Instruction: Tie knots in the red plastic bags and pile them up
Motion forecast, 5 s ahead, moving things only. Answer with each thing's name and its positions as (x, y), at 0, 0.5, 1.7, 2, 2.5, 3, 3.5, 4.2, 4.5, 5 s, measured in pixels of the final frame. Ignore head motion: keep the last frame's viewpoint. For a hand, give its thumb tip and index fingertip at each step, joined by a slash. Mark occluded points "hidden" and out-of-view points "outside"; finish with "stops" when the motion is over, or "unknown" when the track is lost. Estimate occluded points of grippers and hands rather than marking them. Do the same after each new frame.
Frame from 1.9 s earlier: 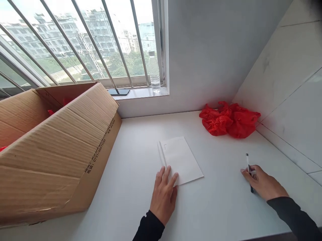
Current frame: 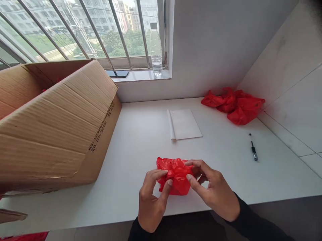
red plastic bag of candy: (175, 177) (177, 176) (173, 179) (175, 182) (176, 169) (173, 172) (170, 178) (164, 176) (167, 178) (168, 175)
left hand: (168, 182)/(168, 174) (173, 182)/(172, 177) (150, 179)/(151, 171) (166, 181)/(167, 176) (166, 176)/(166, 163) (147, 176)/(151, 166) (150, 185)/(148, 172) (144, 167)/(145, 167) (163, 173)/(156, 166) (150, 161)/(156, 163)
right hand: (189, 177)/(185, 167) (183, 184)/(176, 178) (202, 161)/(197, 155) (187, 173)/(185, 170) (197, 167)/(200, 170) (199, 189)/(189, 184) (184, 175)/(178, 175) (175, 179)/(168, 184) (171, 170)/(171, 174) (181, 172)/(177, 174)

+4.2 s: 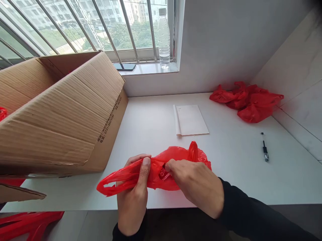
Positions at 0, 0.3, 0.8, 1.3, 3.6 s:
red plastic bag of candy: (169, 169) (171, 171) (173, 168) (176, 166) (178, 173)
left hand: (150, 158)/(150, 159) (168, 165)/(161, 159) (156, 153)/(161, 156) (161, 164)/(161, 158) (155, 162)/(161, 159)
right hand: (180, 172)/(173, 176) (176, 164)/(176, 167) (186, 166)/(181, 168) (173, 160)/(170, 161) (163, 169)/(163, 177)

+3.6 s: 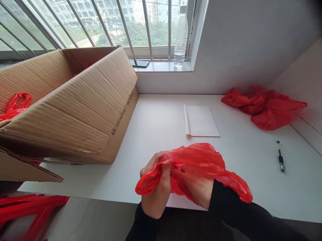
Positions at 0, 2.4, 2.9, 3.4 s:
red plastic bag of candy: (192, 170) (190, 163) stops
right hand: (175, 165)/(174, 174) (192, 169)/(180, 164) (181, 153)/(181, 162) (181, 171)/(176, 166)

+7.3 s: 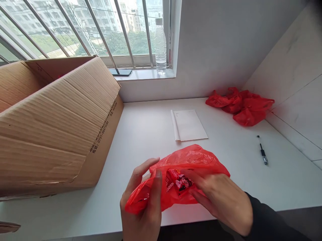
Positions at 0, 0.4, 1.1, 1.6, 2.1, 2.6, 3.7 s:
red plastic bag of candy: (181, 177) (182, 177) (187, 173) (196, 183) (185, 190) (187, 190) (179, 187)
left hand: (160, 172)/(159, 164) (169, 180)/(170, 168) (160, 183)/(167, 187) (211, 192)/(192, 150) (201, 174)/(196, 190) (198, 165)/(196, 195) (173, 169)/(181, 158)

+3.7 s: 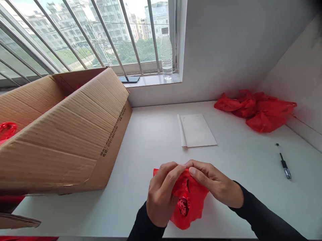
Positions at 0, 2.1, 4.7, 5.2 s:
red plastic bag of candy: (185, 198) (179, 190) (142, 107) (142, 107)
left hand: (179, 178)/(188, 167) (160, 200)/(163, 184) unknown
right hand: (191, 168)/(183, 177) (197, 166)/(196, 170) (218, 133)/(212, 131) (225, 102)/(227, 100)

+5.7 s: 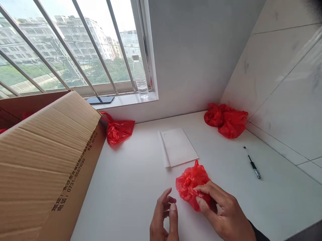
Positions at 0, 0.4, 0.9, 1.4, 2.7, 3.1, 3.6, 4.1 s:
red plastic bag of candy: (193, 185) (192, 207) (194, 211) (195, 216) (185, 226) (184, 225) (178, 228) (175, 230)
left hand: (173, 202)/(170, 192) (182, 220)/(179, 204) (185, 219)/(184, 213) (182, 225)/(181, 210) (171, 240)/(169, 219) (156, 238)/(150, 213) outside/(138, 240) outside
right hand: (199, 197)/(193, 194) (197, 213)/(192, 206) (194, 203)/(187, 200) (192, 204)/(196, 213) (194, 228)/(190, 212) (205, 212)/(202, 205) (215, 215)/(205, 202) outside/(234, 238)

